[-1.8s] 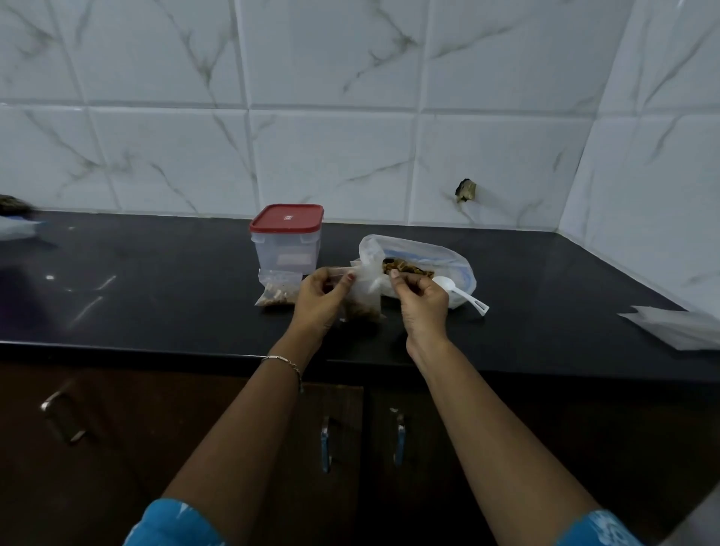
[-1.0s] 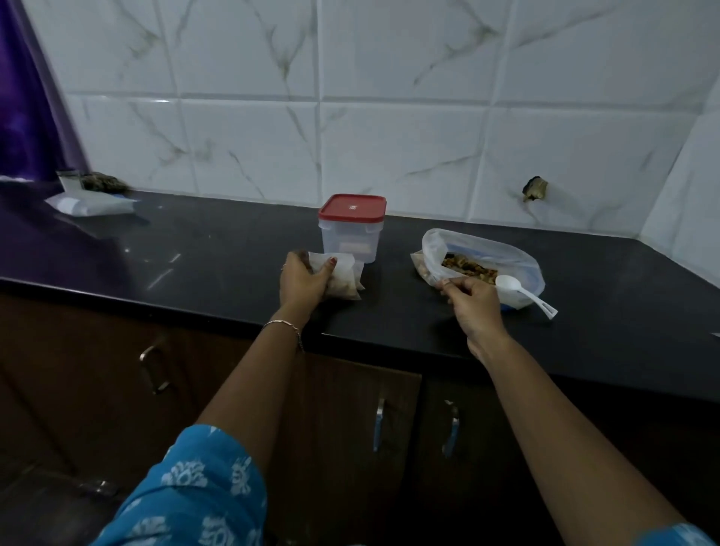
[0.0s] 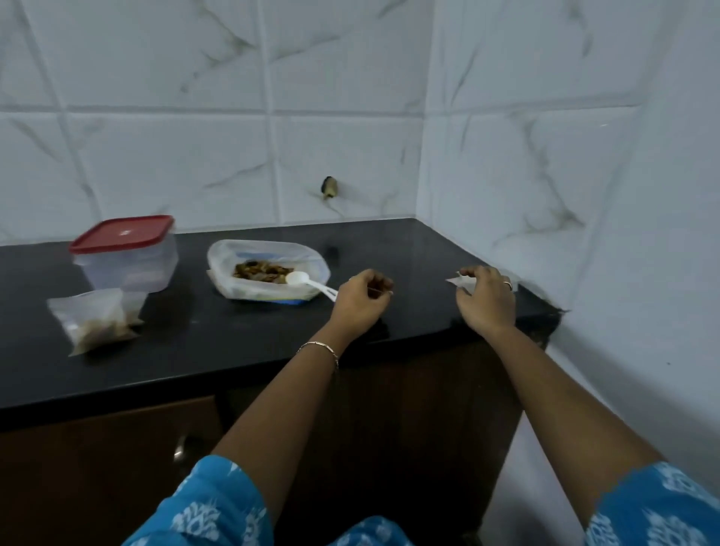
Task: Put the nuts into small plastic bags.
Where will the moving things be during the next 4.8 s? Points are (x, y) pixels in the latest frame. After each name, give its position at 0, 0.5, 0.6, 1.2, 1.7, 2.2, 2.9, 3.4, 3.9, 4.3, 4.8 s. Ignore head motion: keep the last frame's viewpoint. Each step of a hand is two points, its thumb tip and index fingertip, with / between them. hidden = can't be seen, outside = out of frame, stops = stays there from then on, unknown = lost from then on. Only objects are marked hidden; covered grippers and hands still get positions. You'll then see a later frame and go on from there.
small clear plastic bag: hidden (473, 280) (472, 281) (480, 235) (368, 251) (251, 310) (197, 326) (206, 325) (207, 300) (198, 285) (196, 280)
left hand: (390, 294)/(388, 288) (409, 297)/(406, 283) (409, 296)/(406, 284) (417, 293)/(408, 282) (332, 234)/(326, 239) (220, 305)/(225, 310) (191, 307)/(194, 308) (201, 313)/(201, 315) (184, 304)/(177, 309) (182, 302)/(178, 311) (195, 291)/(184, 297)
right hand: (461, 286)/(463, 272) (492, 283)/(481, 270) (490, 285)/(480, 275) (497, 230)/(492, 233) (377, 228)/(375, 234) (255, 285)/(245, 289) (188, 303)/(202, 309) (206, 308)/(207, 308) (222, 300)/(220, 297) (212, 297)/(198, 296) (224, 275)/(214, 272)

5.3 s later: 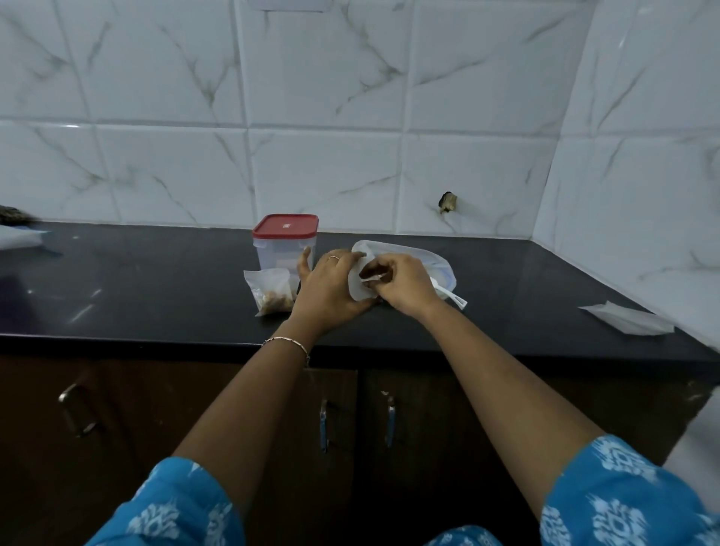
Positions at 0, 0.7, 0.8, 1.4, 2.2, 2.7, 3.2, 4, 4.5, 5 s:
white plastic spoon: (449, 294) (438, 288) (438, 288) (404, 273) (390, 273) (384, 271) (391, 283) (393, 278) (401, 259) (379, 259)
large open plastic bag of nuts: (407, 263) (407, 263) (407, 263) (407, 263) (407, 263) (407, 263) (396, 270) stops
left hand: (378, 295)/(357, 251) (374, 282)/(346, 255) (371, 282)/(342, 255) (365, 267)/(348, 252) (364, 267)/(352, 259) (366, 269)/(354, 262) (367, 271)/(357, 265) (377, 275)/(365, 258) (373, 278)/(355, 267) (375, 276)/(357, 268)
right hand: (369, 282)/(361, 276) (460, 294)/(467, 292) (457, 295)/(462, 297) (424, 271)/(409, 268) (402, 262)/(390, 265) (395, 263)/(381, 266) (408, 280)/(394, 278) (393, 275)/(388, 281) (414, 258)/(404, 263) (400, 248)/(381, 254)

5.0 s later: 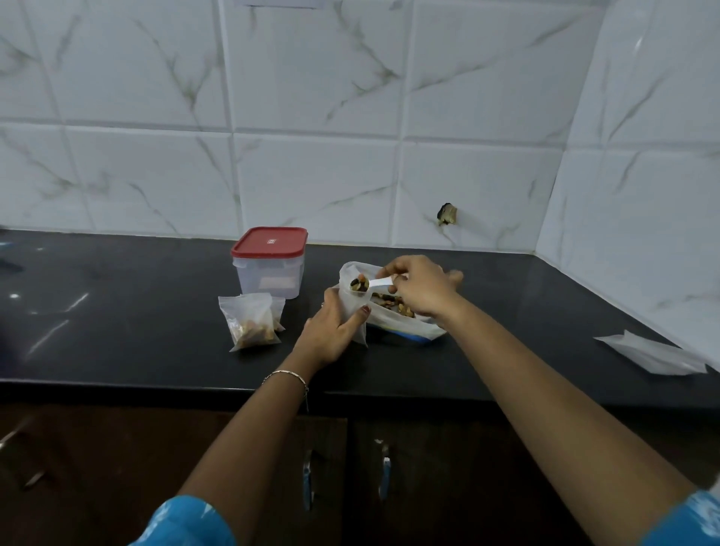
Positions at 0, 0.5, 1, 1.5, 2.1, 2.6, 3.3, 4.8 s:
small clear plastic bag: (353, 306) (350, 304) (368, 313) (366, 312) (345, 306) (345, 307) (353, 313) (350, 313)
white plastic spoon: (374, 283) (357, 281) (408, 303) (405, 286) (393, 291) (401, 304) (392, 319) (386, 290)
left hand: (369, 305)/(349, 293) (368, 299)/(347, 294) (374, 312)/(362, 297) (368, 309)/(362, 296) (345, 298)/(347, 303) (343, 301)/(348, 312) (356, 304)/(363, 313) (364, 315)/(348, 305)
right hand: (397, 274)/(376, 280) (394, 286)/(378, 283) (424, 300)/(414, 298) (420, 292)/(413, 293) (413, 291)/(402, 297) (417, 301)/(401, 299) (402, 322)/(395, 324) (409, 292)/(391, 290)

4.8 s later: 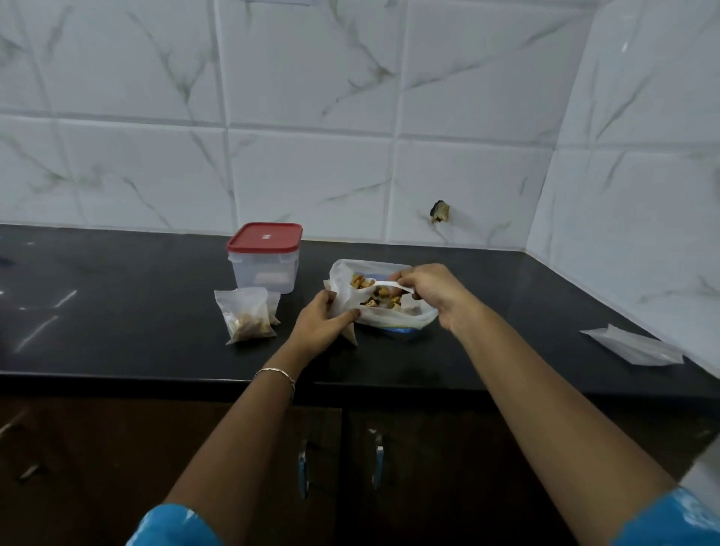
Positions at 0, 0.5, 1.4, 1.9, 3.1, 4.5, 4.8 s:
small clear plastic bag: (344, 307) (344, 308) (339, 315) (357, 323) (349, 317) (346, 326) (349, 328)
white plastic spoon: (380, 284) (354, 278) (416, 302) (414, 310) (420, 319) stops
left hand: (358, 309)/(342, 299) (356, 296)/(341, 294) (343, 302)/(340, 301) (350, 310)/(349, 304) (359, 344)/(346, 313) (338, 307)/(341, 304) (341, 310)/(344, 306)
right hand: (402, 286)/(385, 284) (380, 275)/(364, 272) (435, 303)/(426, 297) (434, 313)/(437, 308) (372, 299)/(373, 294) (359, 306)/(358, 302) (353, 308)/(352, 305)

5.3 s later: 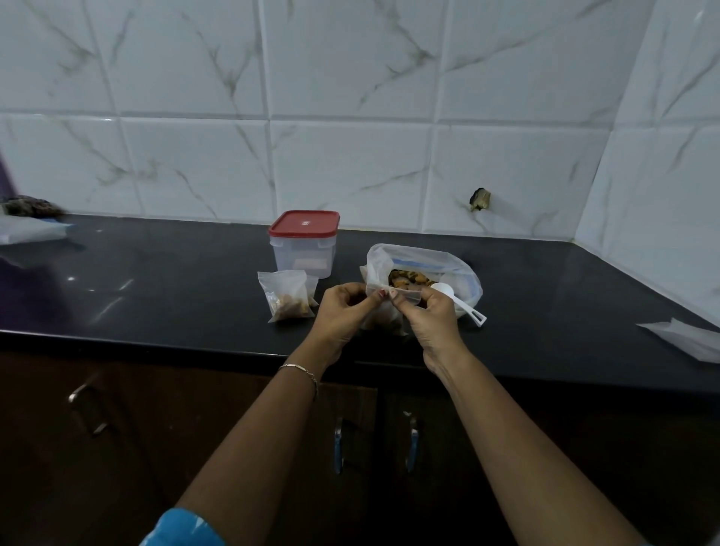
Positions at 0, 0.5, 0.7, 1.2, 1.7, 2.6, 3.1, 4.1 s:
small clear plastic bag: (387, 308) (385, 305) (385, 310) (379, 302) (334, 298) (302, 291) stops
left hand: (384, 293)/(385, 294) (371, 284)/(381, 284) (369, 282)/(378, 285) (360, 280)/(367, 282) (316, 277)/(316, 283) (297, 311)/(283, 291) (408, 298)/(395, 282) (596, 330)/(588, 322)
right hand: (391, 290)/(391, 288) (407, 284)/(401, 284) (409, 280)/(405, 280) (398, 288)/(389, 296) (354, 321)/(354, 315) (322, 292)/(331, 298) (482, 287)/(491, 272) (697, 335)/(709, 334)

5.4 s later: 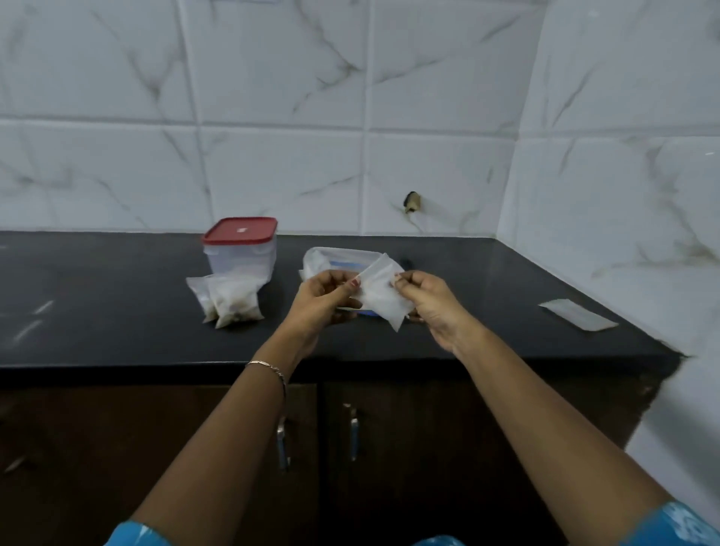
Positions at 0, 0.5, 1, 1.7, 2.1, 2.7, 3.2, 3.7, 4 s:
small clear plastic bag: (384, 292) (310, 289) (317, 286) (313, 290) (315, 289) (337, 286) (338, 289) (323, 294) (314, 293)
left hand: (358, 281)/(358, 281) (305, 289)/(298, 291) (310, 293)/(307, 294) (292, 291)/(292, 295) (302, 294)/(301, 299) (350, 302)/(335, 287) (353, 304)/(333, 278) (338, 289)/(321, 280) (324, 284)/(309, 272)
right hand: (393, 276)/(388, 282) (311, 285)/(315, 282) (313, 291)/(312, 290) (324, 294)/(327, 286) (323, 285)/(322, 286) (346, 278)/(350, 289) (344, 289)/(347, 291) (400, 275)/(398, 271) (402, 302)/(404, 306)

